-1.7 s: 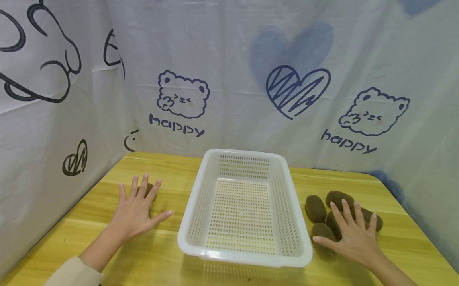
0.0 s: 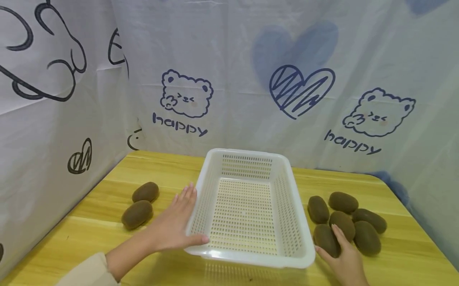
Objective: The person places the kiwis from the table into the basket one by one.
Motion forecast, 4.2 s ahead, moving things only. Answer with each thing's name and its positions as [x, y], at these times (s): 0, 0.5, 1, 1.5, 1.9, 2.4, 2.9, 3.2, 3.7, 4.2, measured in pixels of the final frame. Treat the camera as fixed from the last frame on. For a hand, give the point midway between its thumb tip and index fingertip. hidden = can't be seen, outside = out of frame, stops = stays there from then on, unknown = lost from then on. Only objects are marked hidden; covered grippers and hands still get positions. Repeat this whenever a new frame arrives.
brown kiwi: [326, 241] [327, 241] [327, 234] [327, 220] [324, 205] [306, 194] [273, 200] [252, 216] [239, 242] [247, 244]
right hand: [318, 230] [319, 233] [320, 226] [320, 212] [317, 196] [300, 187] [268, 193] [248, 209] [234, 233] [241, 235]

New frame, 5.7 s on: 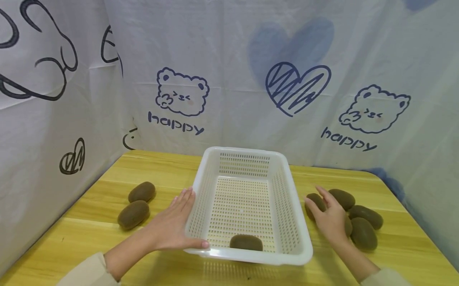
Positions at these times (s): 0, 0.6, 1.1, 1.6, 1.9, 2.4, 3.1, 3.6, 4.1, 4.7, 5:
brown kiwi: [315, 206] [316, 206] [313, 204] [310, 203] [309, 203] [313, 197] [316, 191] [307, 189] [281, 196] [254, 209] [249, 215]
right hand: [305, 190] [310, 196] [307, 196] [305, 198] [306, 198] [309, 192] [311, 185] [302, 183] [277, 189] [250, 203] [243, 209]

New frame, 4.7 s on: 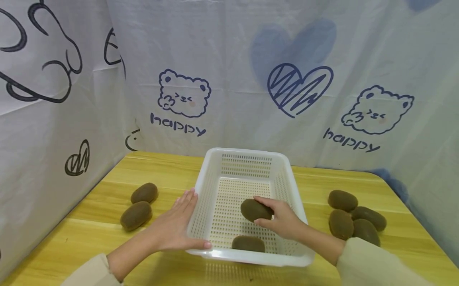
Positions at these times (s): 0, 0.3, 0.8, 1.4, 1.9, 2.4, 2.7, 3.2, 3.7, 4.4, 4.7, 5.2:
brown kiwi: [256, 211] [251, 217] [249, 225] [255, 226] [253, 216] stops
brown kiwi: [341, 224] [341, 224] [341, 224] [341, 224] [341, 224] [341, 224] [341, 224] [341, 224] [341, 221] [337, 221] [335, 220] [331, 220]
right hand: [251, 204] [245, 210] [244, 218] [249, 212] [263, 195] [286, 186] [307, 187] [327, 201] [330, 208] [328, 208] [326, 208] [323, 211]

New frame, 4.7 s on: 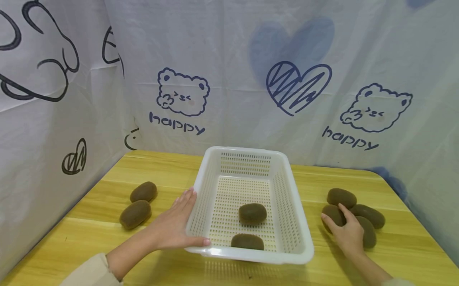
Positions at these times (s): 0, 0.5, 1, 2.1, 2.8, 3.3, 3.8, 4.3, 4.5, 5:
brown kiwi: [334, 217] [329, 216] [329, 216] [330, 204] [320, 190] [309, 180] [287, 179] [270, 191] [268, 194] [268, 203]
right hand: [325, 206] [322, 209] [323, 209] [322, 196] [314, 183] [304, 174] [281, 174] [264, 187] [263, 194] [264, 203]

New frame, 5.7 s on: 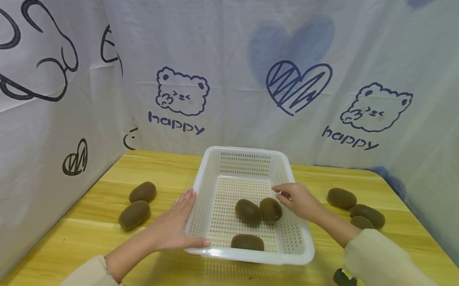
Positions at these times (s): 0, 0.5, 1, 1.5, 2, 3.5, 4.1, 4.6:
brown kiwi: [362, 226] [362, 226] [362, 226] [362, 226] [362, 226] [360, 231] [351, 226] [338, 212]
right hand: [270, 190] [297, 190] [314, 197] [326, 204] [343, 211] [356, 223] [345, 217] [333, 204]

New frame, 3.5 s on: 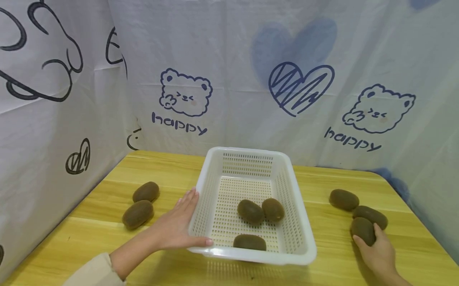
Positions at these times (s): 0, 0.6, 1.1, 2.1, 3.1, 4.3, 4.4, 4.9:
brown kiwi: [363, 231] [354, 226] [341, 212] [299, 190] [252, 200] [230, 221] stops
right hand: [358, 224] [348, 218] [335, 205] [295, 184] [247, 194] [229, 215] [229, 216] [235, 203]

